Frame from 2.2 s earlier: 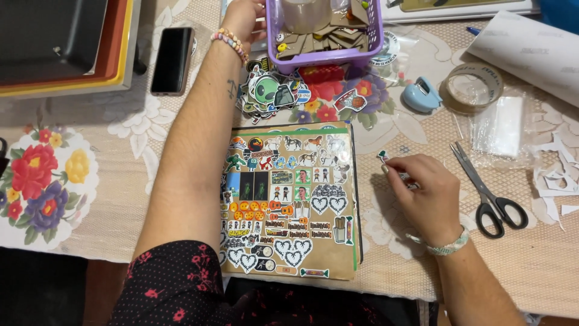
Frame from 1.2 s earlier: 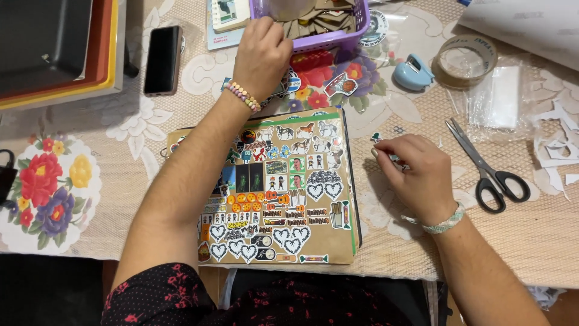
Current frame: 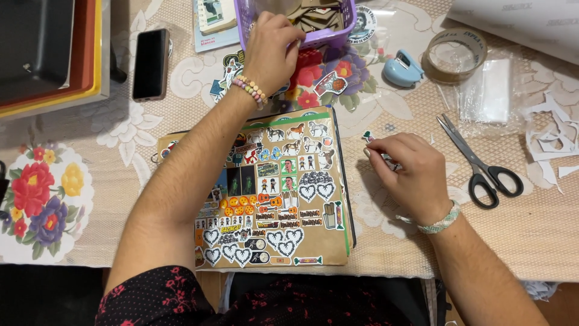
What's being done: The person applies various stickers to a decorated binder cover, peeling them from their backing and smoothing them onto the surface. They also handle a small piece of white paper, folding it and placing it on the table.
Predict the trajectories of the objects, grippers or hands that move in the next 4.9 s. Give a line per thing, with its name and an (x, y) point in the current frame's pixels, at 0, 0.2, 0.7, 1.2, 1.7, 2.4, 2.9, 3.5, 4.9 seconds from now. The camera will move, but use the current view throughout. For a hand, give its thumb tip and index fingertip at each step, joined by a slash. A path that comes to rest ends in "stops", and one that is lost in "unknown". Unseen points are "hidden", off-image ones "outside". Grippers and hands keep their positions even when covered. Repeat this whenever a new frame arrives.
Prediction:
small piece of clear tape: hidden hidden hidden hidden hidden hidden (277, 221) (277, 230) (284, 243)
left hand: (296, 39)/(303, 38) (305, 38)/(312, 37) (299, 39)/(301, 32) (263, 49)/(264, 56) (265, 57)/(268, 57) (263, 178)/(265, 165) (267, 218)/(272, 225) (267, 224)/(266, 224) (275, 244)/(286, 251)
right hand: (371, 150)/(371, 150) (371, 150)/(370, 150) (366, 137)/(358, 124) (357, 39)/(370, 29) (356, 35)/(373, 20) (372, 187)/(324, 137) (369, 271)/(328, 182) (368, 245)/(330, 192) (287, 254)/(285, 247)

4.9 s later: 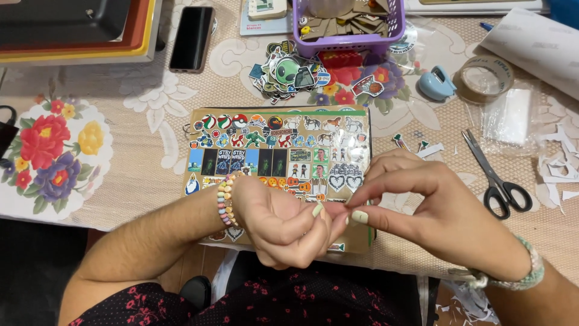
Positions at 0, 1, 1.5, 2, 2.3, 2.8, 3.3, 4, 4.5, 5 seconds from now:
small piece of clear tape: (348, 208) (355, 195) (354, 210) (353, 197) (353, 196) (354, 196) (356, 196) (359, 196) (370, 181) (361, 188)
left hand: (339, 209)/(348, 217) (335, 191)/(329, 202) (339, 206)/(345, 218) (349, 195)/(345, 174) (346, 192)/(347, 161) (345, 199)/(346, 157) (345, 197)/(351, 168) (347, 196)/(349, 180) (364, 198)/(365, 183) (348, 184)/(349, 178)
right hand: (353, 217)/(348, 212) (363, 198)/(365, 202) (365, 211)/(362, 213) (359, 206)/(359, 202) (362, 200)/(364, 196) (377, 211)/(362, 205) (364, 201)/(366, 197) (367, 193)/(362, 198) (376, 181)/(381, 179) (356, 226)/(359, 198)

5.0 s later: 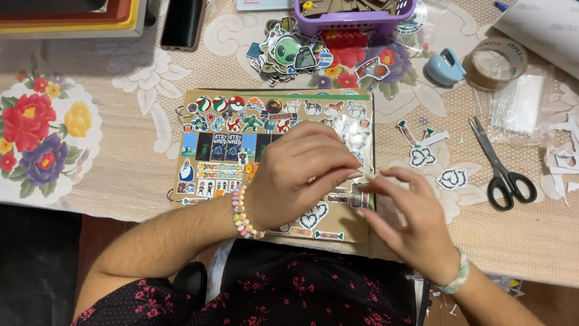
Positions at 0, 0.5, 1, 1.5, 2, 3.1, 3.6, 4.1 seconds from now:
black-and-white heart sticker: (420, 157) (420, 157) (420, 157) (419, 156) (351, 216) (363, 232) (354, 176) (342, 169)
small piece of clear tape: (367, 175) (340, 187) hidden hidden hidden hidden hidden hidden
left hand: (355, 170)/(356, 164) (335, 185)/(333, 184) (312, 191)/(322, 185) (312, 188)/(313, 184) (344, 207)/(348, 202) (342, 232)/(351, 195) (328, 205)/(330, 187) (335, 211)/(332, 183)
right hand: (359, 214)/(363, 185) (353, 201)/(360, 182) (425, 180)/(427, 175) (416, 159)/(426, 155) (371, 239)/(361, 231) (379, 257)/(367, 248) (359, 174)/(362, 161) (350, 172)/(353, 164)

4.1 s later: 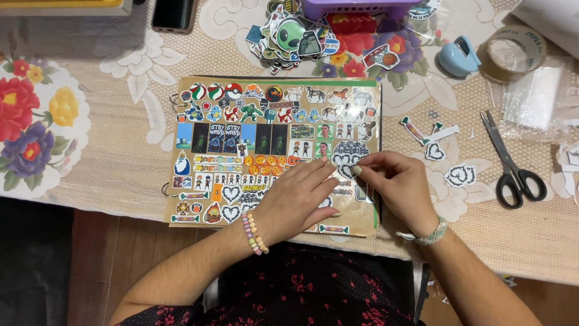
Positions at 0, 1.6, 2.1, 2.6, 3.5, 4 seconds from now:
left hand: (339, 212)/(336, 182) (356, 225)/(355, 177) (337, 202)/(333, 168) (337, 137)/(333, 124) (379, 13)/outside (380, 15)/(364, 12)
right hand: (354, 171)/(358, 162) (464, 277)/(449, 293) (491, 275)/(440, 295) (448, 116)/(453, 114) (433, 110)/(436, 102) (407, 24)/(409, 8)

